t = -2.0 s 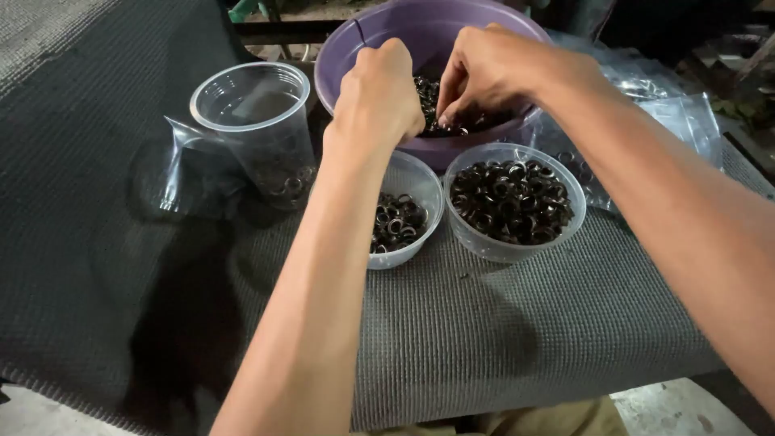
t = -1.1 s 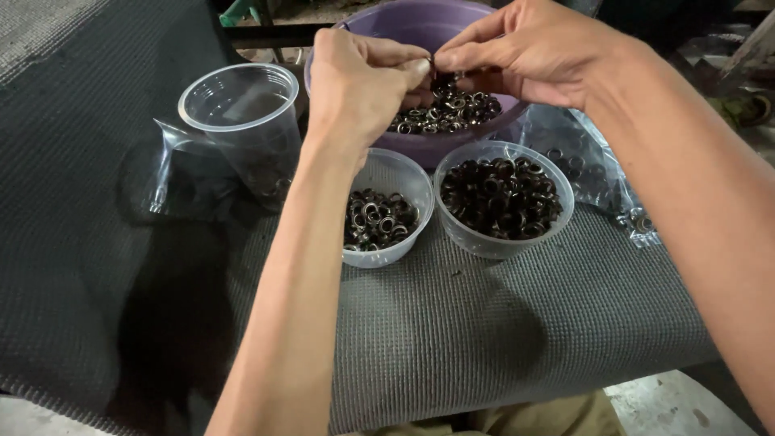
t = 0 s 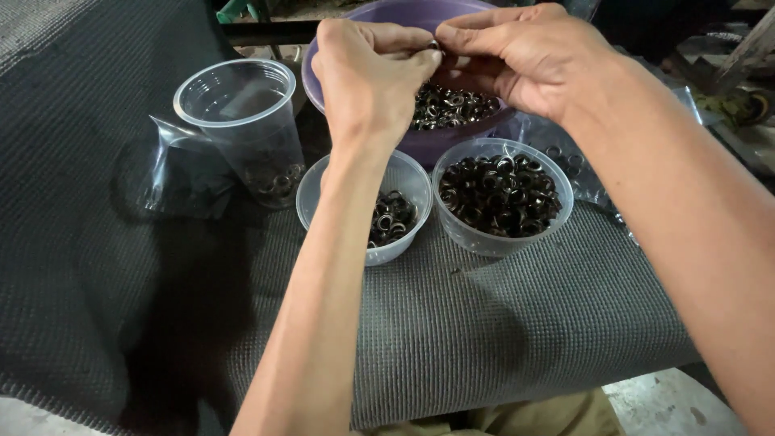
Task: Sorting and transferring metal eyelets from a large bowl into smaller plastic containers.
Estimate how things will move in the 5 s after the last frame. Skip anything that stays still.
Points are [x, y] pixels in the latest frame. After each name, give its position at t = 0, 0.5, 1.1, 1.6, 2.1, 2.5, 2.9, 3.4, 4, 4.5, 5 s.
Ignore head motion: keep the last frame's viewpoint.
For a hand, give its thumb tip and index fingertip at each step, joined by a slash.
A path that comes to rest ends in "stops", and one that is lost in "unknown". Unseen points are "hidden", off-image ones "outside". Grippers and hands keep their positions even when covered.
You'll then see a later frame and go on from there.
dark metal eyelet: [440, 47] [453, 42] [449, 39] [456, 46] [506, 81] hidden hidden hidden hidden hidden hidden
handful of dark metal eyelets: hidden hidden hidden hidden hidden hidden [440, 100] [438, 101] [428, 94] [441, 84] [456, 61]
left hand: [439, 50]/[434, 38] [428, 53]/[426, 39] [439, 51]/[431, 38] [422, 69]/[425, 60] [458, 117]/[479, 93] [500, 126]/[495, 129] [388, 100]/[395, 90] [417, 86]/[409, 75] [399, 61]/[368, 71] [387, 58]/[358, 56] [394, 51]/[374, 52]
right hand: [438, 36]/[442, 34] [458, 38]/[462, 26] [459, 46]/[454, 24] [462, 46]/[462, 28] [512, 78]/[510, 62] [535, 141]/[518, 139] [438, 61]/[459, 23] [419, 68]/[460, 92] [423, 44]/[452, 75] [434, 49]/[434, 85] [440, 39]/[430, 87]

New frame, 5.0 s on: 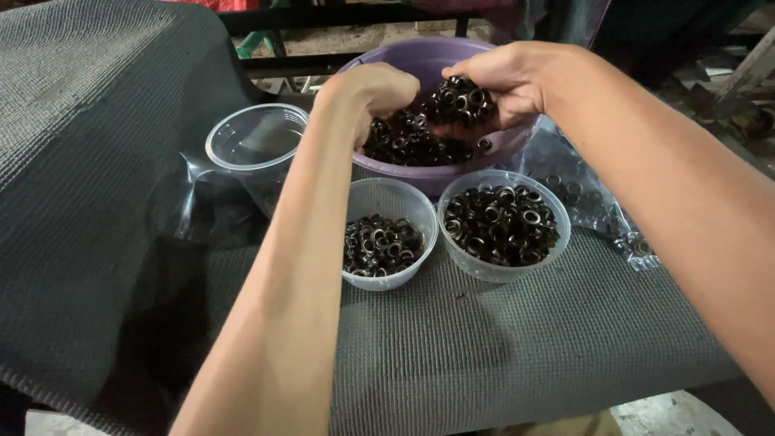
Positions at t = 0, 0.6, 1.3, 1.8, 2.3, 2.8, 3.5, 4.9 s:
handful of dark metal eyelets: [458, 102] [455, 93] [426, 101] [422, 104] [421, 109] [425, 98] [409, 109] [397, 93]
left hand: [400, 99]/[382, 95] [388, 86]/[409, 69] [392, 107]/[423, 86] [381, 103]/[427, 80] [391, 102]/[419, 85] [390, 91]/[435, 60] [390, 102]/[418, 76] [376, 83]/[399, 52]
right hand: [443, 82]/[434, 123] [433, 66]/[424, 107] [419, 52]/[400, 85] [443, 61]/[419, 66] [407, 101]/[409, 98] [430, 46]/[431, 71] [407, 111]/[411, 105] [426, 106]/[436, 100]

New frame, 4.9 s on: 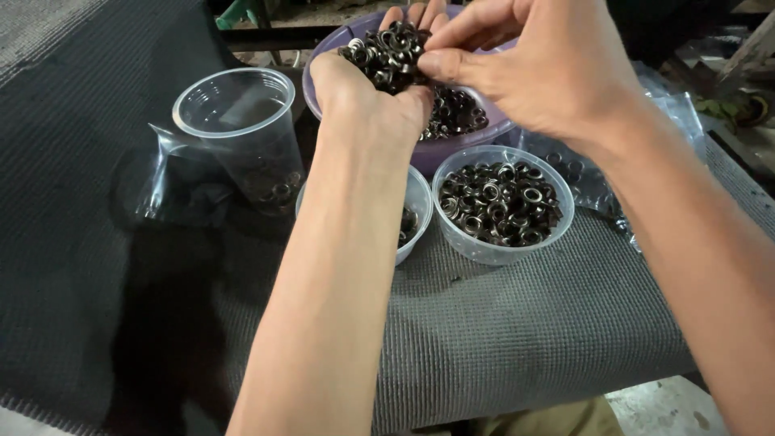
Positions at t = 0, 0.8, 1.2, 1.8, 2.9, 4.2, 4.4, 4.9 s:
handful of dark metal eyelets: [387, 56] [388, 40] [407, 56] [411, 57] [408, 70] [409, 59] [404, 66] [402, 78]
shiny metal eyelet: hidden [428, 30] [448, 27] [444, 33] hidden hidden hidden hidden
left hand: [364, 46]/[390, 12] [358, 55]/[383, 4] [374, 60]/[410, 18] [385, 61]/[414, 18] [381, 53]/[389, 30] [385, 43]/[408, 18] [391, 48]/[419, 15] [390, 65]/[416, 33]
right hand: [419, 65]/[431, 58] [433, 24]/[425, 19] [458, 16]/[438, 37] [449, 37]/[447, 33] [307, 11]/[319, 52] outside outside [427, 36]/[425, 29]

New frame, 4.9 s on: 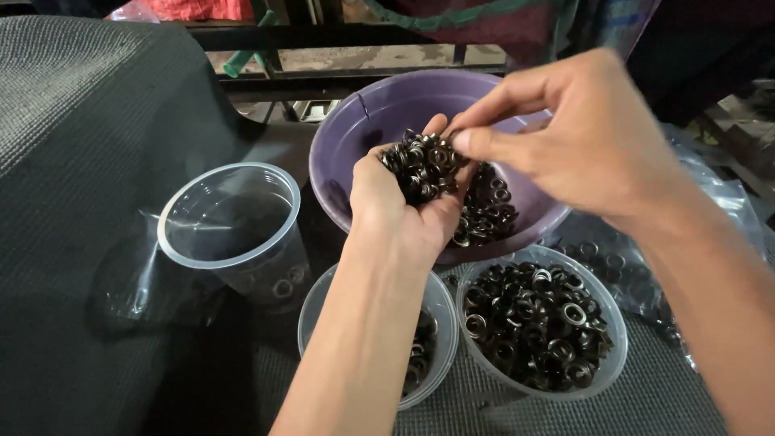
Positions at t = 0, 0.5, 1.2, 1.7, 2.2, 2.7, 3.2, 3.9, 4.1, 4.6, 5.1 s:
handful of dark metal eyelets: [420, 166] [422, 168] [416, 168] [412, 168] [406, 166] [413, 161] [407, 152] [409, 166] stops
dark metal eyelet: [455, 138] [470, 131] [271, 122] hidden hidden hidden hidden hidden hidden hidden hidden
shiny metal eyelet: hidden hidden hidden hidden hidden hidden hidden [420, 137] [416, 133] [283, 112] hidden
left hand: [407, 153]/[436, 122] [409, 151]/[441, 119] [402, 143]/[414, 113] [399, 150]/[426, 117] [390, 145]/[414, 112] [390, 141]/[424, 109] [391, 135]/[417, 108] [396, 159]/[401, 134] [396, 160]/[399, 137] [389, 132]/[407, 115] [394, 147]/[417, 118]
right hand: [454, 146]/[451, 137] [469, 134]/[455, 132] [288, 128]/[286, 109] [436, 165]/[421, 159] [428, 166]/[420, 158] [446, 165]/[430, 146] [440, 143]/[440, 159] [428, 141]/[428, 157] [429, 136]/[425, 139] [302, 113]/[302, 126] [435, 133]/[426, 133]

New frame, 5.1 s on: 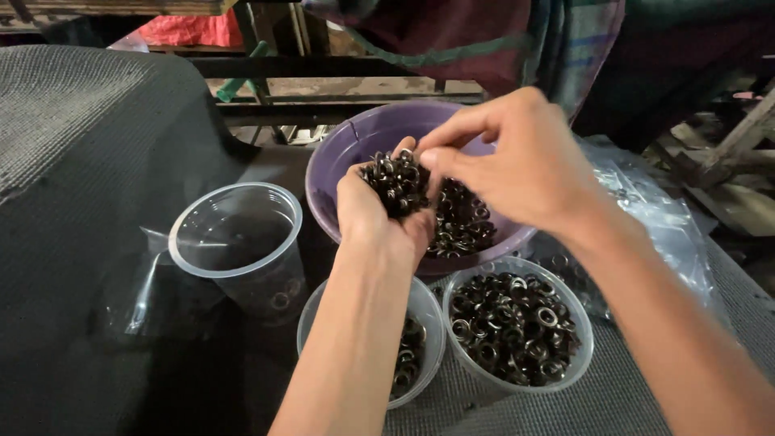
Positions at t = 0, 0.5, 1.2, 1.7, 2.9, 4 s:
handful of dark metal eyelets: [396, 183] [396, 183] [395, 184] [394, 183] [396, 185] [383, 170]
left hand: [383, 167]/[404, 141] [388, 167]/[409, 144] [380, 170]/[404, 144] [382, 170]/[403, 142] [379, 171]/[408, 138] [369, 155]/[402, 147]
right hand: [421, 155]/[413, 155] [421, 169]/[417, 183] [423, 160]/[423, 175] [420, 157]/[410, 161] [434, 163]/[436, 163] [441, 157]/[433, 158]

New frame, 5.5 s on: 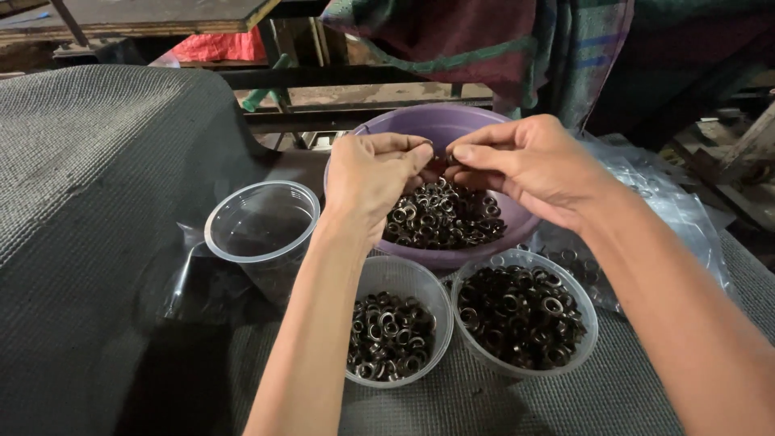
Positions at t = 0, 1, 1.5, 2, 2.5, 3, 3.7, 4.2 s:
left hand: [430, 152]/[428, 144] [433, 160]/[432, 149] [376, 156]/[374, 147] [351, 157]/[346, 134] [437, 165]/[436, 155] [447, 168]/[450, 155] [450, 174]/[459, 151] [444, 172]/[448, 155]
right hand: [454, 154]/[450, 150] [464, 161]/[456, 145] [472, 156]/[454, 143] [451, 166]/[445, 142] [459, 167]/[447, 147] [460, 166]/[455, 153] [463, 159]/[460, 152] [457, 164]/[451, 156]

